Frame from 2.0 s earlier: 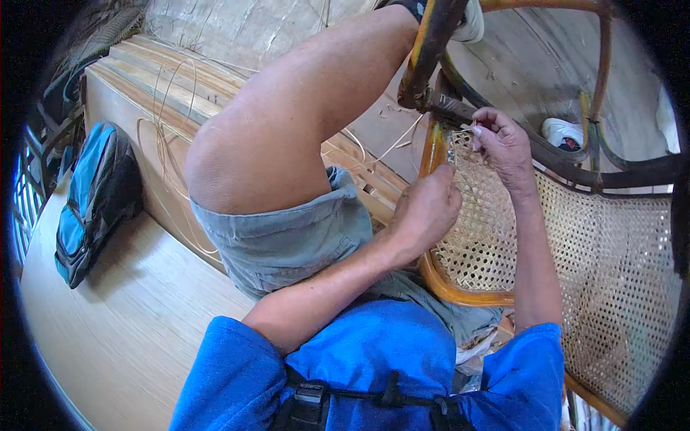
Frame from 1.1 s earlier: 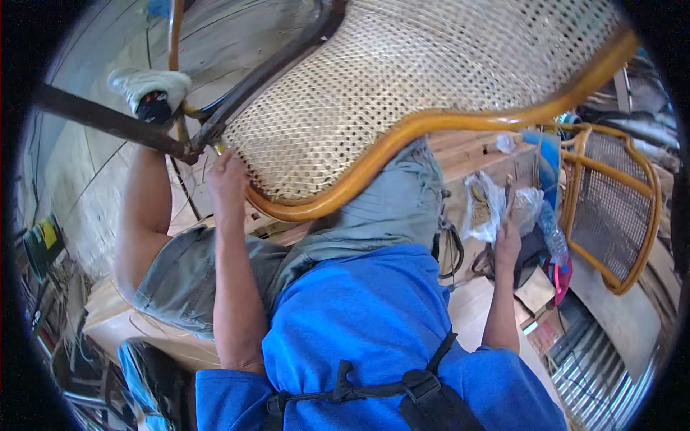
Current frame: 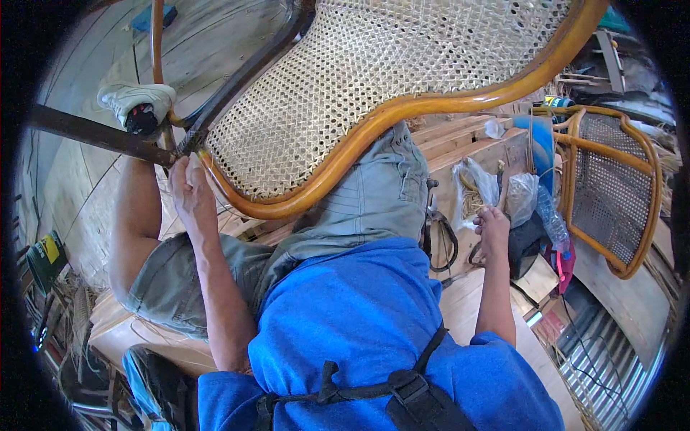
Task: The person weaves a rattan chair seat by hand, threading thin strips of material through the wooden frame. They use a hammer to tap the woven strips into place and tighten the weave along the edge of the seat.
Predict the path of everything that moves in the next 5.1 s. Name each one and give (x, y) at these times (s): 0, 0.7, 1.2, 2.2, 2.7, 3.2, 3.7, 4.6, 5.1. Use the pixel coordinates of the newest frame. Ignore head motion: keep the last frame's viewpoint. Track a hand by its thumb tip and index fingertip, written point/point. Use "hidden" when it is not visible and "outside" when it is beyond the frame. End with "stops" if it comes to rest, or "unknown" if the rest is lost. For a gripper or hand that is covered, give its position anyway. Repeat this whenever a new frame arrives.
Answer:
long thin rattan strip: hidden hidden hidden (195, 190) (195, 190) (195, 190) (195, 190) (206, 183) (186, 173)
short rattan peg: hidden (322, 172) (320, 151) (264, 151) (254, 151) (252, 158) (252, 159) (220, 123) (213, 136)
left hand: (193, 165)/(187, 158) (296, 154)/(333, 152) (296, 154)/(307, 155) (251, 161)/(264, 162) (246, 161)/(256, 161) (241, 160)/(254, 158) (248, 156)/(257, 161) (235, 175)/(226, 186) (209, 186)/(203, 178)
right hand: (482, 208)/(481, 207) (320, 171)/(317, 181) (327, 154)/(325, 153) (264, 140)/(265, 138) (257, 138)/(259, 139) (258, 140)/(257, 146) (252, 144)/(254, 148) (220, 121)/(221, 122) (213, 132)/(210, 127)

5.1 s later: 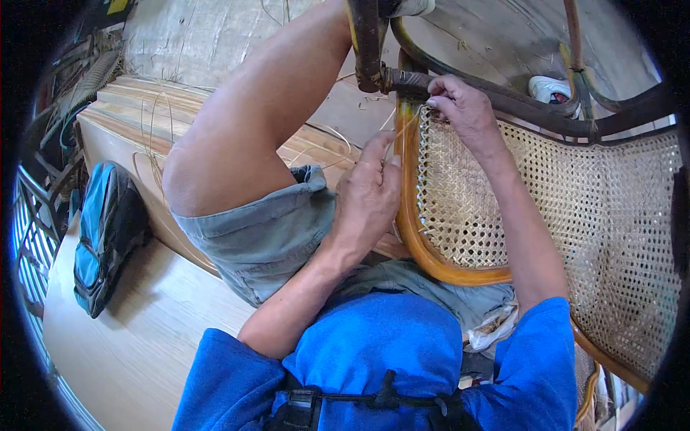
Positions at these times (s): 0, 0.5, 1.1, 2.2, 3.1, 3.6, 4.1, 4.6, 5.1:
long thin rattan strip: (399, 135) (416, 149) (434, 145) (437, 145) (426, 151) (419, 150) (431, 150) (447, 154) (447, 156)
short rattan peg: (428, 101) (424, 101) (420, 101) (423, 106) (436, 105) (449, 101) (446, 101) (456, 102) (444, 105)
left hand: (394, 162)/(389, 138) (416, 180)/(414, 158) (445, 190)/(439, 165) (461, 192)/(452, 157) (458, 194)/(450, 170) (457, 196)/(449, 168) (471, 193)/(463, 166) (491, 202)/(489, 174) (498, 195)/(496, 177)
right hand: (433, 100)/(433, 90) (429, 103)/(426, 93) (436, 105)/(423, 95) (440, 117)/(427, 107) (441, 103)/(439, 95) (452, 100)/(457, 99) (450, 102)/(460, 117) (456, 103)/(472, 120) (446, 104)/(457, 117)

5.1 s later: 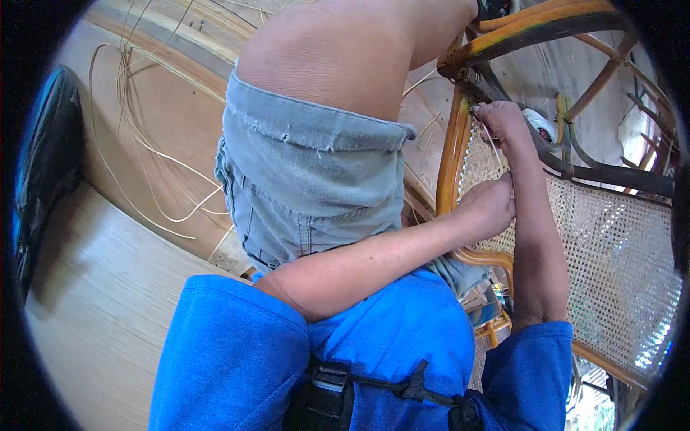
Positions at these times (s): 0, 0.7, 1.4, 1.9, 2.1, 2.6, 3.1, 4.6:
hammer with blue wrapped grip: hidden hidden hidden hidden hidden hidden (488, 308) (498, 173)
long thin rattan strip: (498, 159) (500, 175) (485, 166) (446, 187) (441, 180) (437, 200) (446, 178) (447, 181)
left hand: (516, 199)/(510, 184) (510, 205)/(505, 190) (497, 207)/(494, 178) (471, 163)/(466, 139) (476, 151)/(472, 134) (461, 154)/(467, 126) (461, 170)/(459, 139) (462, 173)/(457, 151)
right hand: (476, 108)/(482, 123) (482, 108)/(486, 117) (511, 111)/(510, 127) (463, 290)/(461, 288) (419, 294)/(420, 293) (417, 291)/(416, 290) (503, 299)/(502, 292) (494, 182)/(490, 189)

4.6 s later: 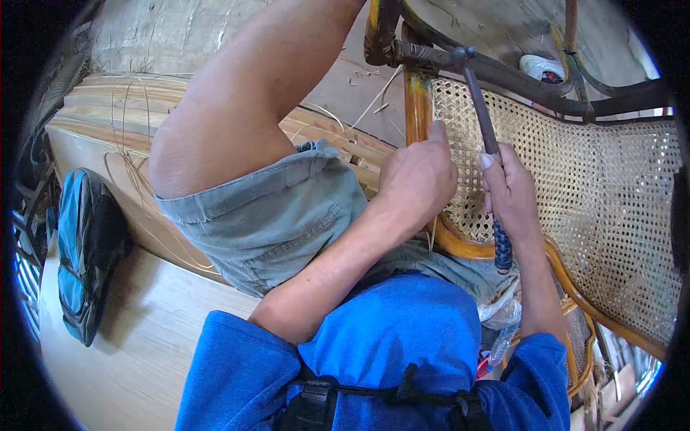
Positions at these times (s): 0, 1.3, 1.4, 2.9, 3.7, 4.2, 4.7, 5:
hammer with blue wrapped grip: (488, 145) (490, 143) (491, 142) (503, 151) (477, 147) (471, 146) (476, 144) (471, 147)
long thin rattan strip: (436, 172) (436, 171) (437, 170) (445, 161) (453, 167) stops
left hand: (441, 160)/(432, 137) (442, 159)/(431, 139) (442, 159)/(431, 139) (434, 99)/(422, 88) (418, 65)/(409, 62) stops
right hand: (483, 158)/(487, 167) (482, 155)/(489, 169) (483, 154)/(490, 168) (501, 159)/(505, 162) (481, 156)/(488, 157) (476, 156)/(486, 154) (477, 152)/(487, 151) (476, 157)/(485, 157)

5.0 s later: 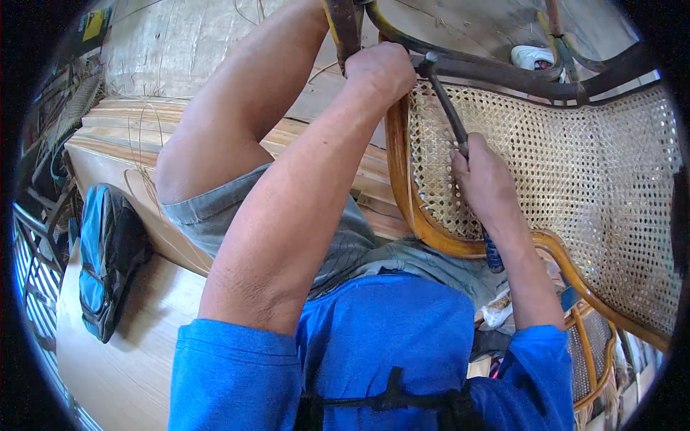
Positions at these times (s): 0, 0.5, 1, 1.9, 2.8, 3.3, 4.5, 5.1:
hammer with blue wrapped grip: (464, 145) (469, 142) (516, 289) (455, 271) hidden hidden hidden hidden
small knife with blue wrapped handle: hidden hidden hidden (438, 327) (490, 273) (533, 213) (430, 67) (434, 80)
left hand: (398, 70)/(393, 69) (394, 69)/(391, 70) (387, 75)/(370, 64) (373, 58)/(356, 57) (396, 71)/(385, 63) (405, 65)/(397, 59) stops
right hand: (459, 153)/(470, 152) (460, 152)/(473, 150) (499, 294)/(504, 293) (459, 318)/(456, 316) (434, 334)/(431, 337) (533, 208)/(527, 212) (437, 78)/(443, 75) (440, 87)/(447, 77)

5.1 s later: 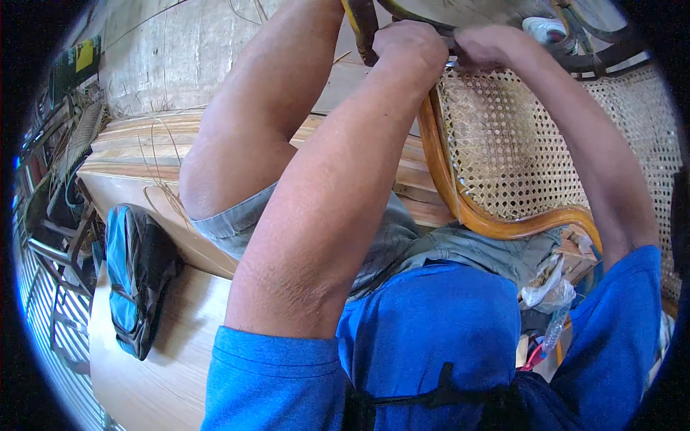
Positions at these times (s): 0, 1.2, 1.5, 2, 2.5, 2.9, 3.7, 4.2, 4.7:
small knife with blue wrapped handle: (454, 61) (462, 60) (450, 63) (451, 59) (459, 45) (534, 109) hidden hidden hidden
left hand: (427, 48)/(416, 46) (432, 46)/(424, 42) (422, 42)/(413, 38) (417, 45)/(410, 49) (418, 41)/(409, 35) (411, 49)/(405, 42) (452, 31)/(471, 65) (434, 96)/(539, 150) (453, 104)/(537, 156)
right hand: (462, 68)/(466, 57) (470, 55)/(482, 56) (458, 67)/(473, 62) (458, 58)/(466, 53) (457, 42)/(466, 53) (512, 74)/(520, 89) (502, 289)/(500, 289) (566, 229)/(569, 219) (497, 182)/(495, 170)

